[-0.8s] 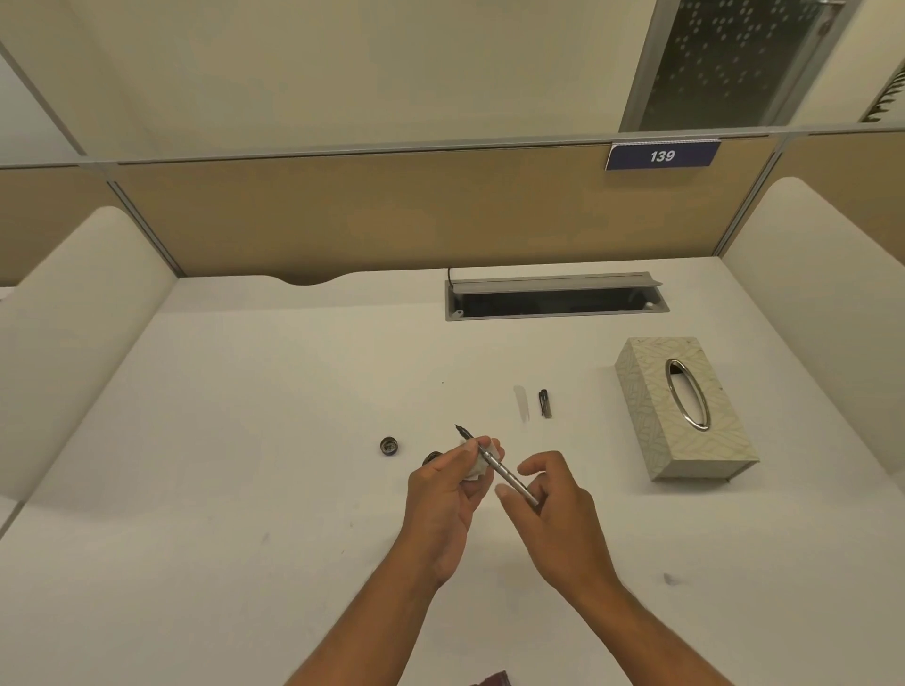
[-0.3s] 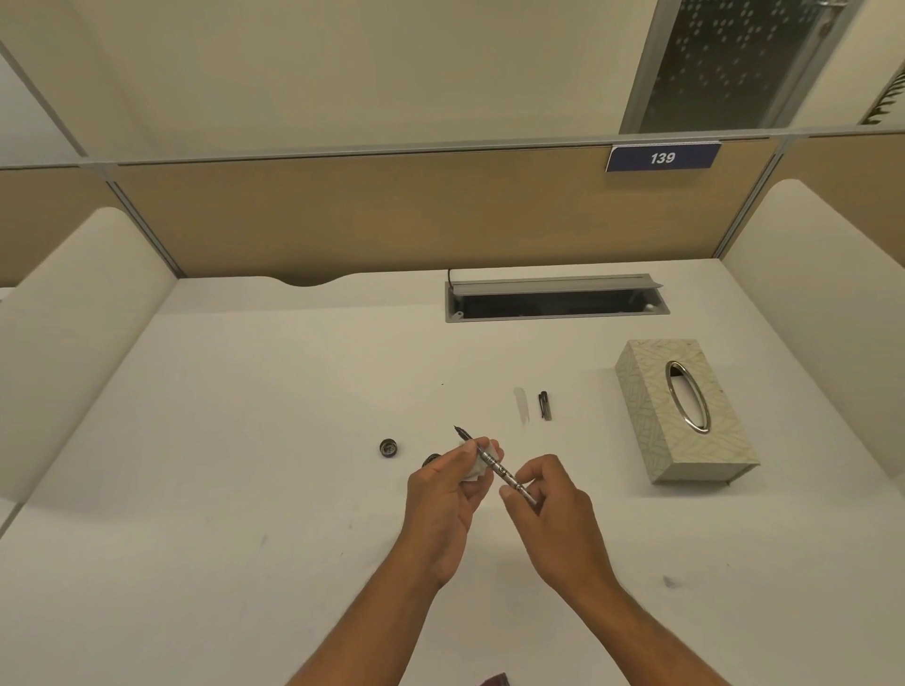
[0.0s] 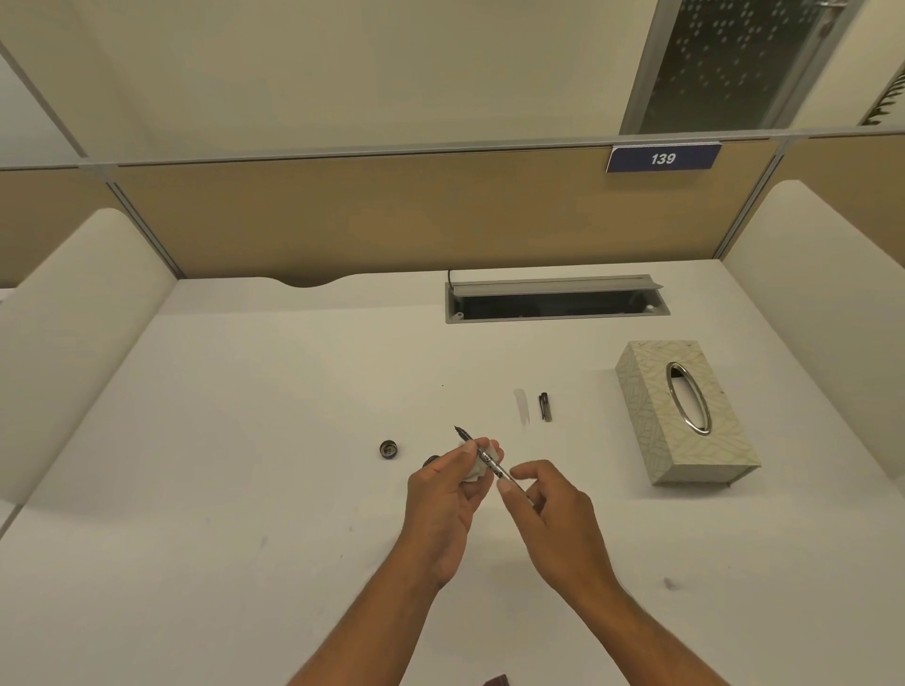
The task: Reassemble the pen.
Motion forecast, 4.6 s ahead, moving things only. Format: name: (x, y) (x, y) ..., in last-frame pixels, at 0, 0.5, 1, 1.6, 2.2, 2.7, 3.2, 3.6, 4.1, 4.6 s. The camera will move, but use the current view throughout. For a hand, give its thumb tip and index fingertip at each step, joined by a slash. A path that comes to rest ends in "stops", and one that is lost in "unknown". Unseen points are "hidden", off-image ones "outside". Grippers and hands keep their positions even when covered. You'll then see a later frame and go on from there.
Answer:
silver fountain pen: (496, 465) (496, 467) (495, 467) (493, 465) (494, 467) (491, 474) (490, 478) (486, 482) (531, 432) (535, 440)
crumpled white tissue: (478, 467) (478, 467) (478, 467) (477, 467) (478, 469) (478, 470) (477, 471) (478, 476) (455, 466) (444, 465)
left hand: (471, 448)/(490, 448) (471, 448)/(492, 450) (470, 450)/(491, 456) (470, 449)/(489, 452) (472, 452)/(493, 456) (469, 455)/(490, 455) (471, 459)/(491, 460) (473, 464)/(490, 458) (450, 478)/(445, 442) (438, 475)/(436, 443)
right hand: (506, 481)/(512, 483) (502, 485)/(512, 479) (505, 486)/(515, 483) (511, 480)/(510, 490) (506, 484)/(510, 491) (503, 487)/(500, 506) (501, 493)/(502, 512) (497, 503)/(497, 513) (537, 458)/(538, 465) (541, 462)/(545, 471)

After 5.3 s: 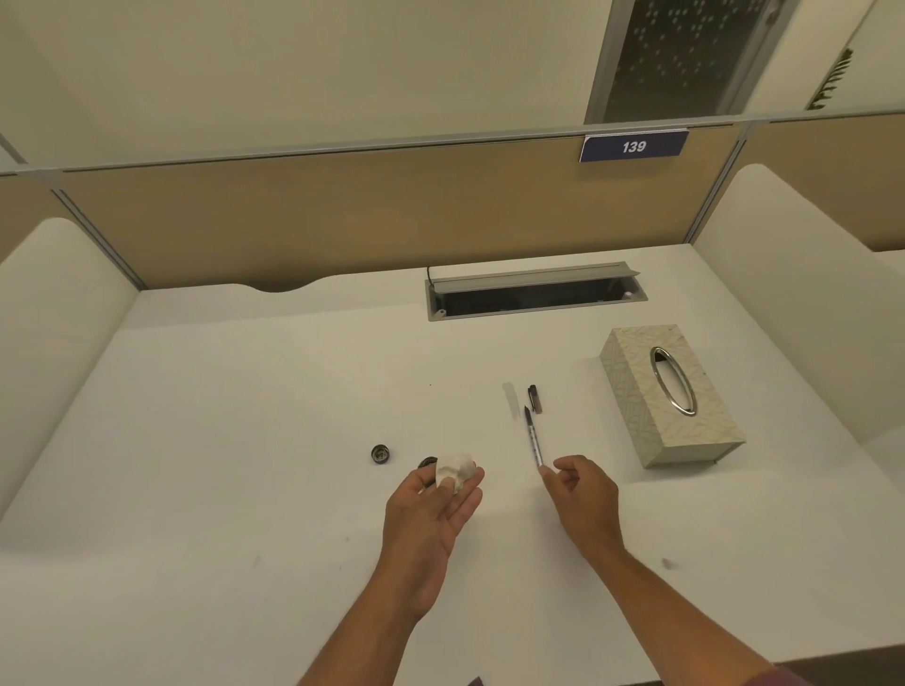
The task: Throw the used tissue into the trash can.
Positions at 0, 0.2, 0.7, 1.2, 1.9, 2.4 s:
crumpled white tissue: (455, 471) (469, 476) (504, 504) (644, 605) outside outside
left hand: (448, 483)/(459, 470) (457, 476)/(469, 468) (490, 494)/(499, 493) (628, 591)/(646, 601) outside outside
right hand: (545, 472)/(554, 472) (536, 476)/(539, 479) (535, 499)/(516, 490) (644, 597)/(640, 591) outside outside

